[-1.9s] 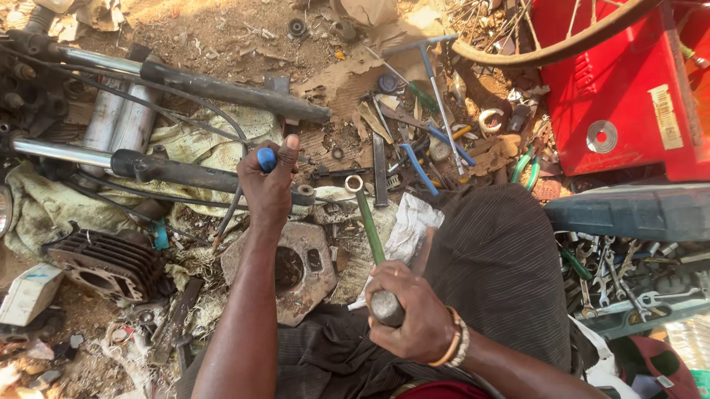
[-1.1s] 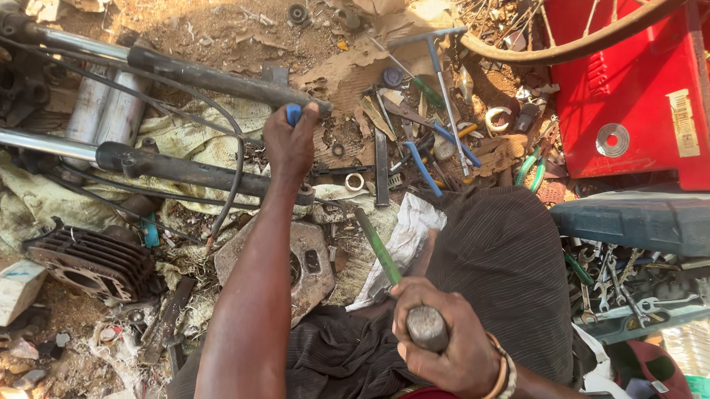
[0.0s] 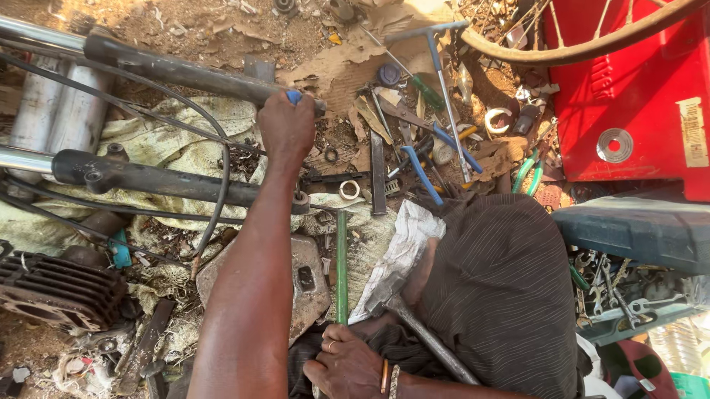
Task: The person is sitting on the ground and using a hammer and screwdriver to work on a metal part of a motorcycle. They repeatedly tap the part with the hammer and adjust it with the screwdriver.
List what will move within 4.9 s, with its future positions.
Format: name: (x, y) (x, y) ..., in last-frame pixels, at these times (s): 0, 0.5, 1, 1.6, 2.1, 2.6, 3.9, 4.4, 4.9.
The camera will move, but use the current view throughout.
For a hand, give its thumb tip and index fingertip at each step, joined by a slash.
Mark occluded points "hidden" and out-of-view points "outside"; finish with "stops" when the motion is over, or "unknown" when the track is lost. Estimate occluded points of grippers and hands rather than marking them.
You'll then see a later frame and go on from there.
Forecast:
green-handled hammer: (342, 299) (349, 293) (369, 310) (385, 315) (386, 326) (381, 298) (338, 333) stops
blue-handled screwdriver: (293, 98) (238, 112) hidden hidden hidden (284, 280) (202, 397) stops
motorcycle front fork: (111, 174) (111, 174) (133, 168) (76, 232) (106, 228) (116, 226) stops
metal Allen key: (326, 208) (326, 208) (326, 208) (326, 208) (326, 208) (326, 208) hidden hidden (328, 264)
left hand: (302, 97)/(302, 109) (276, 96)/(274, 116) (263, 189)/(260, 185) (228, 278)/(233, 263) (264, 272)/(267, 257) (279, 279)/(275, 262) (201, 373)/(193, 382) (200, 370)/(193, 378) (198, 367)/(191, 376)
right hand: (316, 388)/(325, 375) (342, 393)/(340, 373) outside/(375, 389) outside/(396, 388) outside outside/(382, 382) (338, 264)/(329, 253) (335, 272)/(330, 250) (349, 265)/(348, 248)

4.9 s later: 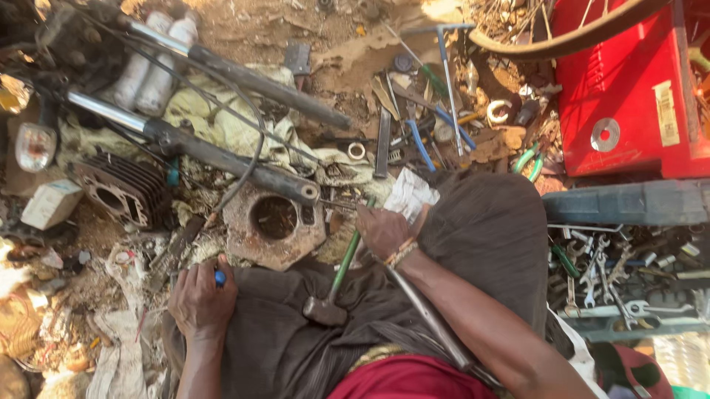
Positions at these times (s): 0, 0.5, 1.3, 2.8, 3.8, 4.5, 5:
blue-handled screwdriver: (220, 277) (220, 269) (219, 267) (214, 271) (233, 165) (257, 194) (258, 204)
metal Allen key: (339, 205) (344, 201) (331, 196) (324, 188) (325, 188) (340, 199) (340, 199)
left hand: (220, 250)/(214, 256) (221, 250)/(215, 257) (222, 247)/(217, 253) (219, 249)/(212, 255) (251, 148)/(254, 158) (229, 176)/(259, 186) (237, 189)/(233, 197)
right hand: (358, 211)/(360, 198) (361, 210)/(360, 216) (334, 203)/(331, 202) (327, 212)/(325, 209) (326, 194)/(327, 202) (354, 238)/(362, 235) (340, 266)/(346, 253)

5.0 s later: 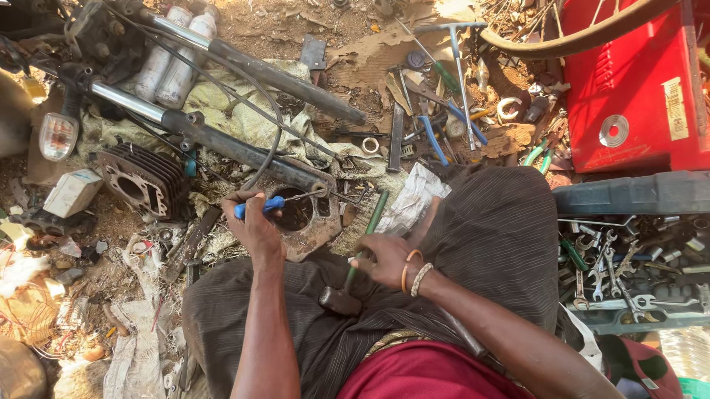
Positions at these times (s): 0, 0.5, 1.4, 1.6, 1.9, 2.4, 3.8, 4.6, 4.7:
green-handled hammer: (355, 266) (363, 264) (369, 255) (378, 253) (423, 234) (449, 209) (425, 147) (397, 189) (396, 180)
blue-handled screwdriver: (275, 203) (285, 212) (293, 224) (299, 224) (297, 215) (294, 218) (315, 168) (336, 116) (333, 121)
metal Allen key: (352, 199) (352, 199) (352, 199) (352, 199) (352, 199) (355, 198) (362, 212) (345, 184) (344, 178)
left hand: (256, 188)/(251, 196) (276, 205)/(272, 206) (293, 223)/(284, 224) (302, 220)/(296, 211) (316, 192)/(312, 185) (309, 192)/(325, 198) (337, 148)/(328, 179) (354, 105)/(347, 136) (356, 111)/(347, 139)
right hand: (353, 265)/(359, 253) (335, 330)/(333, 283) (358, 317)/(355, 277) (378, 319)/(374, 274) (478, 250)/(453, 221) (475, 211)/(481, 186) (437, 100)/(443, 100) (395, 188)/(408, 125) (380, 192)/(397, 131)

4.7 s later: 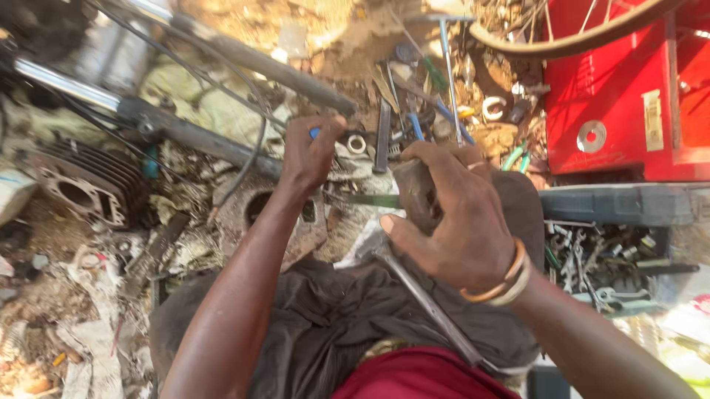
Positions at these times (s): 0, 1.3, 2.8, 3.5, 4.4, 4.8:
green-handled hammer: (390, 201) hidden (329, 279) stops
blue-handled screwdriver: (315, 133) hidden (238, 204) (246, 185) (260, 193) (265, 196)
motorcycle front fork: (164, 122) (164, 122) (164, 122) (162, 137) stops
metal Allen key: (332, 196) (344, 179) (330, 199) stops
left hand: (340, 123)/(330, 152) (277, 129)/(283, 159) (244, 179)/(264, 198) (255, 158)/(271, 182) (251, 160)/(265, 184) (273, 174)/(289, 194)

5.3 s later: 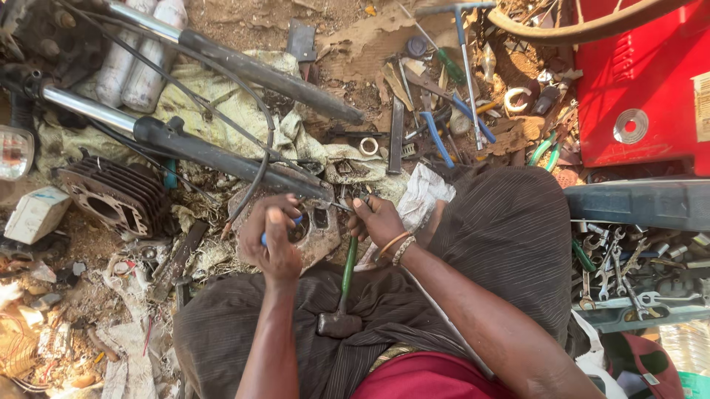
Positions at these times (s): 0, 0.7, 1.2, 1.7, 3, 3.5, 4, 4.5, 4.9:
green-handled hammer: (346, 283) (351, 280) (352, 277) (397, 294) (408, 140) (409, 152) (415, 161) (359, 289) (355, 286)
blue-handled screwdriver: (280, 231) (296, 244) (297, 248) (298, 249) (299, 247) (303, 254) (313, 256) (319, 255) (311, 250)
metal Allen key: (345, 207) (352, 210) (352, 210) (352, 210) (348, 215) (347, 214) (344, 219) (343, 208) (327, 222)
left hand: (272, 212)/(291, 216) (302, 245)/(290, 243) (303, 253)/(288, 248) (299, 259)/(289, 251) (298, 255)/(293, 243) (296, 250)/(315, 248) (307, 254)/(324, 253) (312, 248)/(313, 254) (306, 247)/(301, 241)
right hand: (357, 200)/(351, 212) (346, 348)/(338, 316) (344, 345)/(330, 310) (418, 306)/(394, 278) (486, 58)/(438, 75) (451, 98)/(417, 85) (441, 137)/(419, 113) (358, 356)/(340, 324) (358, 359)/(347, 330)

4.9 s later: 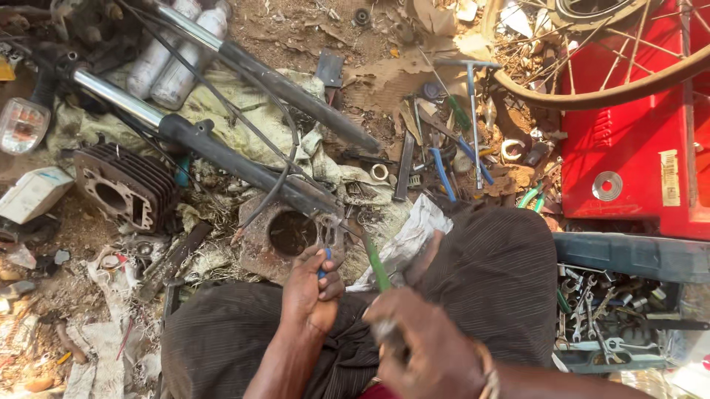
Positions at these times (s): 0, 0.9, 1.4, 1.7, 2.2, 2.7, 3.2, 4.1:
green-handled hammer: (383, 283) (395, 258) (423, 207) (369, 278) (367, 310) (333, 305) (328, 338) (328, 338)
blue-handled screwdriver: (326, 255) (349, 189) (376, 126) (363, 128) (337, 131) (264, 245) (234, 272) (284, 212)
metal Allen key: (351, 227) (362, 215) (368, 208) (372, 202) (373, 200) (373, 200) (364, 202) (356, 239)
left hand: (322, 251)/(318, 246) (375, 166)/(361, 191) (387, 118)/(382, 135) (387, 122)/(382, 138) (365, 111)/(366, 132) (287, 220)/(283, 238) (250, 246)/(257, 259) (304, 205)/(289, 214)
right hand: (380, 353)/(373, 325) (395, 307)/(382, 270) (430, 222)/(420, 183) (341, 336)/(341, 312) (336, 368)/(338, 366) (323, 337)/(323, 319) (375, 210)/(374, 205) (360, 248)/(362, 240)

